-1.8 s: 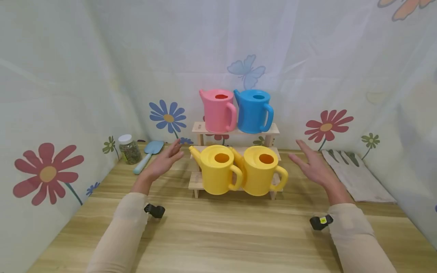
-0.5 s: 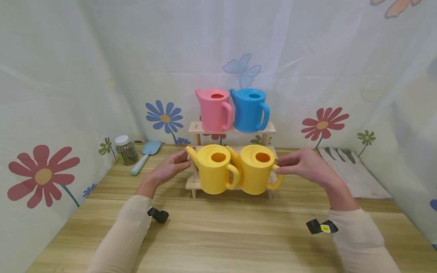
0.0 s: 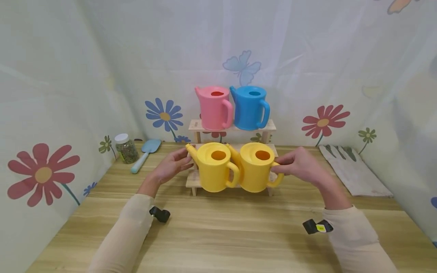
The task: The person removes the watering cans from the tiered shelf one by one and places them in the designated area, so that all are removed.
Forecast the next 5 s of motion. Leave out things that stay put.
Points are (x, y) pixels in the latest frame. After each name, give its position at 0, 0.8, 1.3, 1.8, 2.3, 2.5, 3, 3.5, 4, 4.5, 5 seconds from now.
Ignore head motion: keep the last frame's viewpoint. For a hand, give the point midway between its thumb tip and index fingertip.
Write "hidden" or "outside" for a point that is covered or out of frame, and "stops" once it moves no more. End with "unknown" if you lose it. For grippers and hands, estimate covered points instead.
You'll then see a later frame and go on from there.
yellow watering can: (256, 168) (261, 161) (272, 155) (287, 148) (309, 142) (308, 141) (295, 149) (288, 153) (282, 150) stops
right hand: (266, 167) (274, 157) (286, 149) (304, 144) (322, 140) (319, 138) (300, 145) (291, 152) (283, 149) (280, 148) (286, 144)

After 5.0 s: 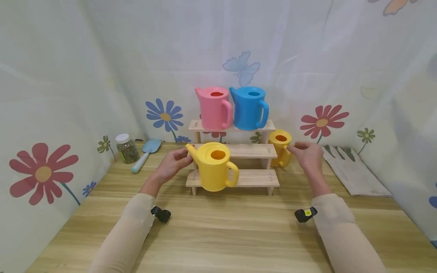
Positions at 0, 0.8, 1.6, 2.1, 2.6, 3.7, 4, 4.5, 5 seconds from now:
yellow watering can: (213, 167) (213, 167) (213, 167) (217, 164) (238, 152) (331, 120) (323, 126) (312, 143) (303, 149)
right hand: (285, 144) (244, 148) (222, 163) (226, 161) (250, 146) (344, 123) (333, 127) (316, 141) (307, 147)

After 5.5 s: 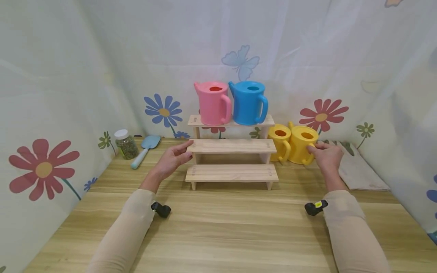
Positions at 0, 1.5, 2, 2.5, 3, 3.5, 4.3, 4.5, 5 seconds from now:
blue watering can: (248, 103) (248, 103) (248, 103) (247, 102) (249, 102) (254, 105) (281, 120) (287, 126) (297, 142)
right hand: (304, 145) (285, 118) (261, 99) (255, 96) (254, 97) (261, 101) (290, 122) (297, 128) (308, 146)

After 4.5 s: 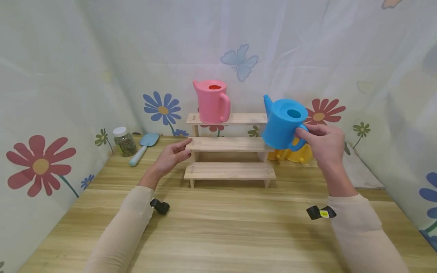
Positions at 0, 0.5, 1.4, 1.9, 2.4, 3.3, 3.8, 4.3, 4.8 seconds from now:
blue watering can: (284, 124) (293, 140) (293, 159) (292, 166) (287, 166) (286, 164) stops
right hand: (294, 127) (305, 145) (302, 161) (300, 169) (295, 170) (295, 167) (302, 148) (290, 138) (256, 119)

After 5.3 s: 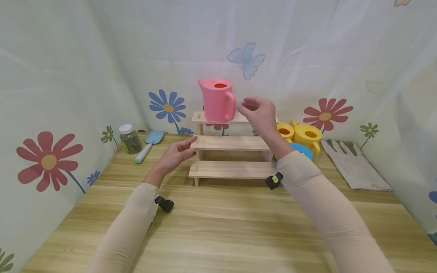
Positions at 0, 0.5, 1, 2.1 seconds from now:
right hand: (235, 104) (222, 96) (222, 93) (228, 96)

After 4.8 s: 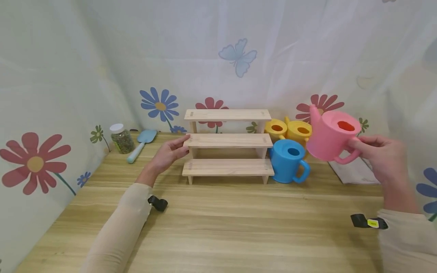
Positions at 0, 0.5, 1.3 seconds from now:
pink watering can: (333, 136) (327, 151) (319, 165)
right hand: (341, 139) (337, 152) (326, 165)

